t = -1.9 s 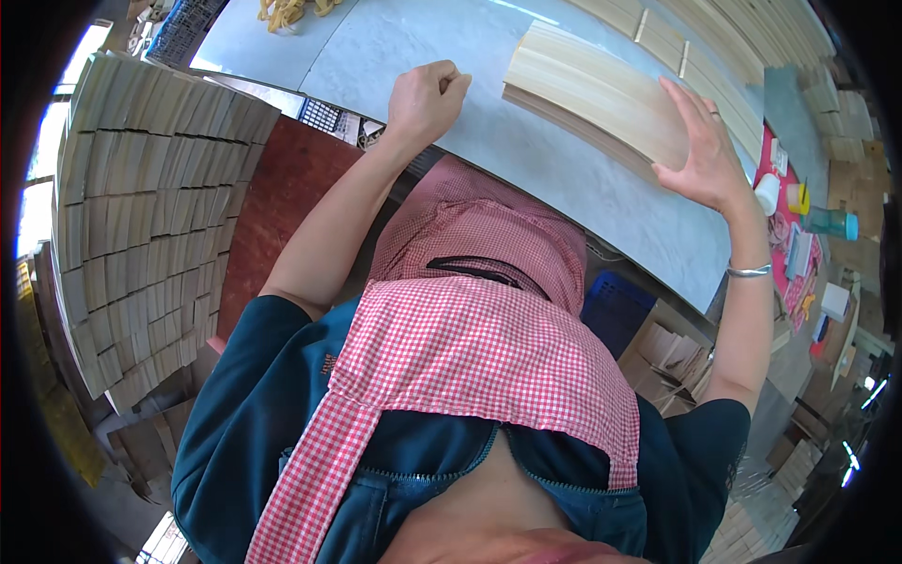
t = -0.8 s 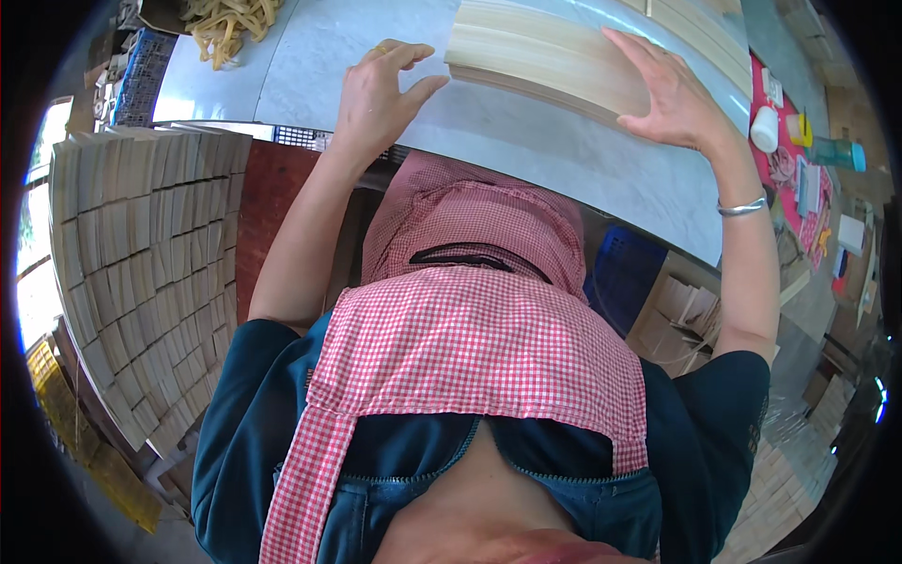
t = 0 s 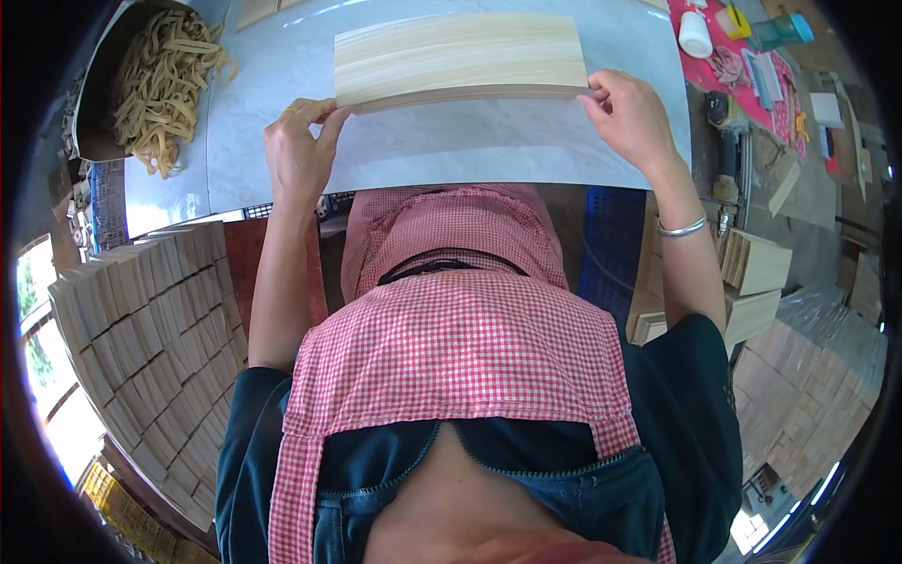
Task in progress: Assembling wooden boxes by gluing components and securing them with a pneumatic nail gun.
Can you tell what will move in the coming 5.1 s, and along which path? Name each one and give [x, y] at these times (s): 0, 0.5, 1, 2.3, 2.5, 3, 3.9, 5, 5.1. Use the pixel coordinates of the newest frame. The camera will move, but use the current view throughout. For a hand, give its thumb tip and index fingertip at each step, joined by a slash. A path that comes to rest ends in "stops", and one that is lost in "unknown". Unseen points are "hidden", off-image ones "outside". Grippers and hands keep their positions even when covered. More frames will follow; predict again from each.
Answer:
wooden box with bottom panel: [459, 59] [459, 61] [461, 59] [464, 58] [467, 59] [462, 61] [465, 69] [475, 62] [478, 62]
yellow pneumatic nail gun: [726, 134] [726, 134] [726, 134] [726, 134] [726, 134] [726, 129] [672, 110] [646, 87] [645, 86]
left hand: [341, 114]/[333, 105] [339, 115]/[332, 111] [342, 116]/[336, 117] [514, 88]/[493, 57] [516, 87]/[505, 49] [529, 83]/[514, 53] [540, 94]/[521, 65] [437, 102]/[421, 70] [441, 103]/[425, 72]
right hand: [592, 95]/[595, 89] [588, 96]/[595, 100] [587, 95]/[594, 99] [585, 94]/[587, 93] [592, 98]/[594, 98] [719, 154]/[740, 149] [654, 139]/[664, 159] [629, 129]/[644, 148] unknown

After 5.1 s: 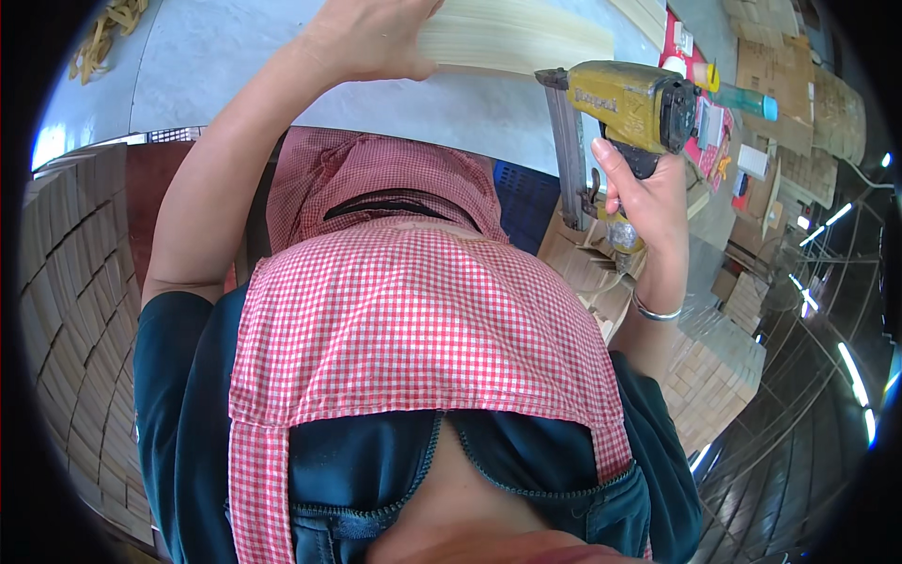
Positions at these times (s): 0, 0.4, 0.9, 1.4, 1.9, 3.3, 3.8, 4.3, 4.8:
wooden box with bottom panel: [476, 34] [473, 36] [496, 26] [498, 26] [493, 26] [561, 21] outside [458, 8] [457, 12]
yellow pneumatic nail gun: [623, 115] [617, 107] [623, 114] [624, 117] [629, 121] [626, 96] [633, 132] [583, 139] [582, 150]
left hand: [424, 60]/[417, 24] [421, 63]/[413, 23] [408, 13]/[407, 11] outside [411, 19]/outside [495, 57]/outside [449, 110]/[452, 59] outside outside

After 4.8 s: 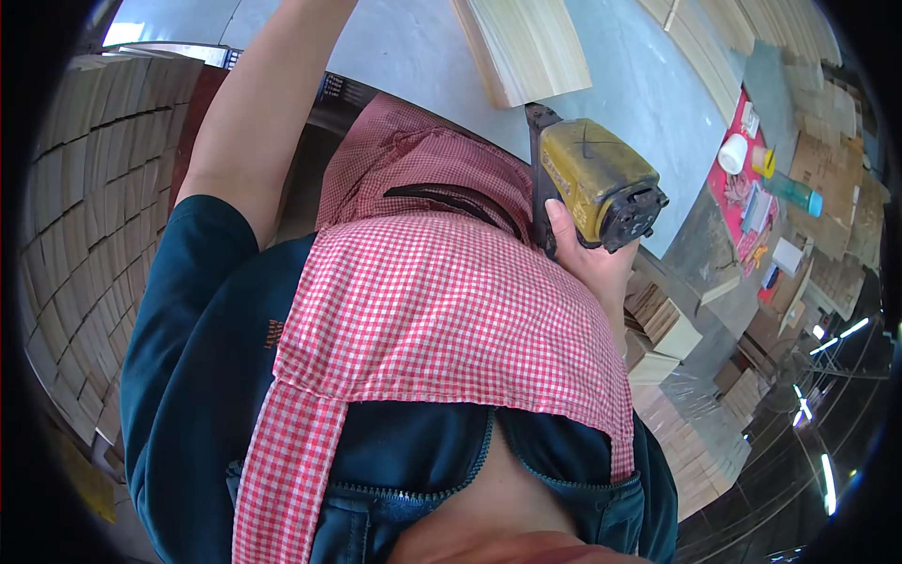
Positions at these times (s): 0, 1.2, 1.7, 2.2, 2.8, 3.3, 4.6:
wooden box with bottom panel: [521, 35] [521, 45] [540, 50] [497, 36] [500, 36] [546, 41] [591, 42]
yellow pneumatic nail gun: [592, 186] [653, 130] [671, 186] [691, 170] [688, 164] [672, 149] [661, 136]
left hand: outside outside [520, 54]/[567, 1] [578, 89]/[572, 33] [517, 86]/[522, 12] [530, 82]/[510, 27] [507, 84]/outside
right hand: [554, 203]/[576, 186] [628, 174]/[634, 175] [645, 206]/[651, 204] [660, 191]/[662, 203] [653, 189]/[656, 200] [636, 174]/[640, 183] [619, 176]/[625, 167]

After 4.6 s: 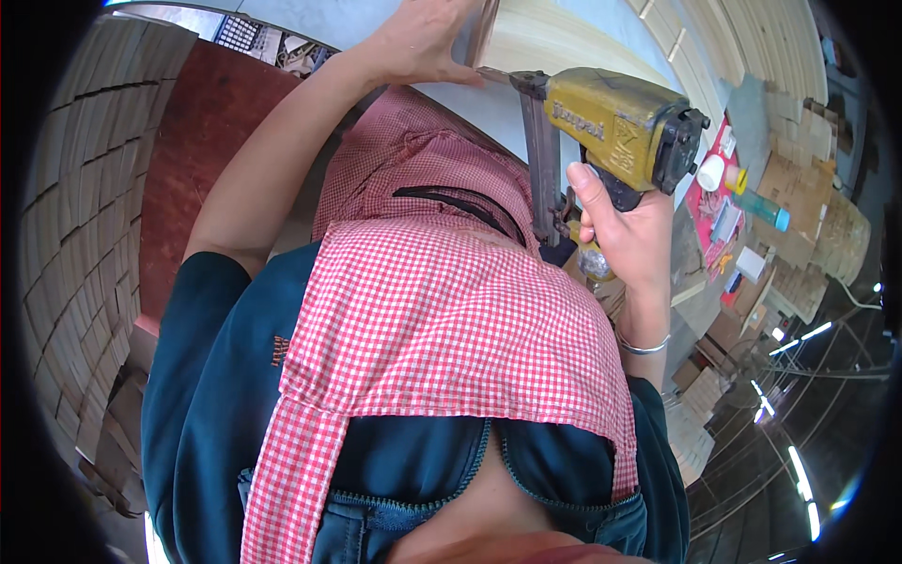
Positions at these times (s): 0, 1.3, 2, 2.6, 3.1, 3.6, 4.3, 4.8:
wooden box with bottom panel: [564, 49] hidden [521, 35] [525, 49] [512, 47] [509, 57] [529, 22] [458, 24]
yellow pneumatic nail gun: [613, 138] [516, 41] [581, 71] [702, 217] [667, 216] stops
right hand: [575, 173]/[582, 166] [511, 92]/[527, 96] [564, 111]/[573, 117] [683, 220]/[687, 229] [650, 232]/[670, 232] [624, 113]/[622, 102] [651, 109]/[636, 96] [587, 93]/[590, 82]

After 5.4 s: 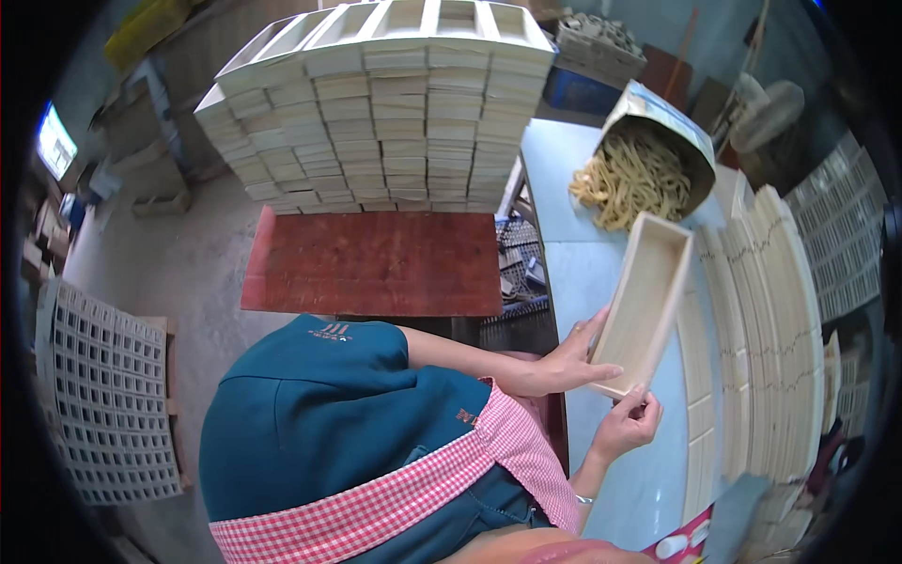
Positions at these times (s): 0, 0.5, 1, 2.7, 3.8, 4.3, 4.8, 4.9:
wooden box with bottom panel: [643, 305] [274, 35] [216, 72] hidden hidden hidden hidden hidden
pink cloth rag: hidden hidden hidden outside [619, 520] outside stops
grooved folding wooden strip: [693, 360] [693, 360] [693, 360] [693, 360] [693, 360] [693, 360] [684, 381] [684, 385]
left hand: [608, 362]/[609, 311] [243, 40]/[223, 34] [194, 64]/[191, 64] [366, 220]/[372, 216] [432, 284]/[431, 285] [459, 262]/[456, 265] [606, 277]/[632, 272] [643, 272]/[671, 269]
right hand: [637, 393]/[637, 392] [579, 335]/[590, 317] [557, 345]/[565, 330] outside [609, 509]/[624, 502] [679, 499]/[698, 504] [658, 506]/[679, 493] [658, 515]/[672, 508]

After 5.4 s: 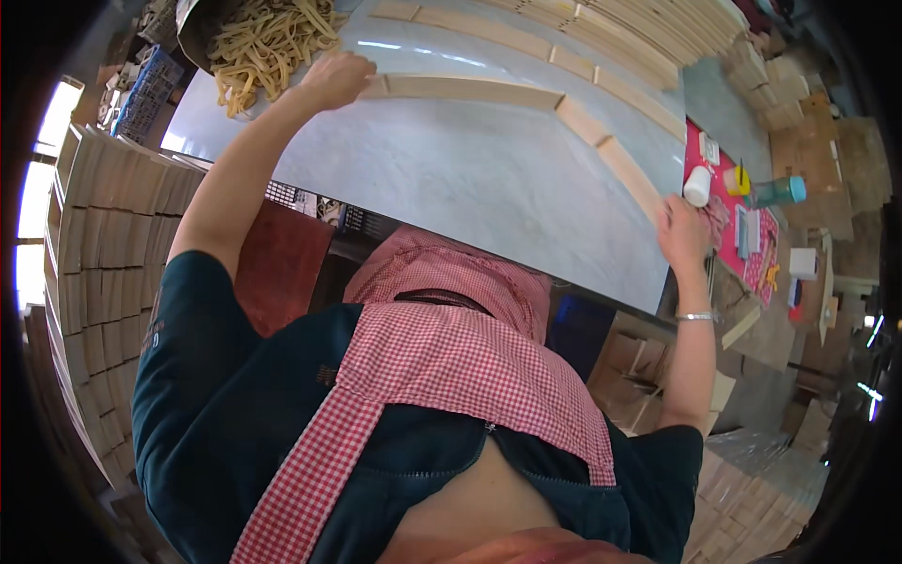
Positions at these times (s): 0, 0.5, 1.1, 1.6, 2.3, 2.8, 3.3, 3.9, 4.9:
grooved folding wooden strip: [536, 97] [519, 77] [485, 148] [479, 155] [481, 153] [487, 152] [485, 154] [518, 172] [518, 173]
tan rubber band: [333, 63] [333, 63] [333, 63] [333, 63] [333, 63] [333, 63] [333, 63] [333, 63] [393, 87]
left hand: [361, 78]/[359, 77] [368, 124]/[380, 110] [402, 126]/[416, 107] [413, 135]/[427, 112] [418, 153]/[414, 106] [393, 195]/[402, 120] [389, 192]/[398, 121] [431, 186]/[451, 116] [398, 69]/[403, 68]
right hand: [664, 212]/[668, 207] [587, 184]/[582, 166] [485, 186]/[495, 178] [477, 186]/[493, 183] [487, 186]/[504, 157] [567, 199]/[593, 143] [563, 205]/[578, 140] [597, 247]/[621, 186] [623, 234]/[651, 193]

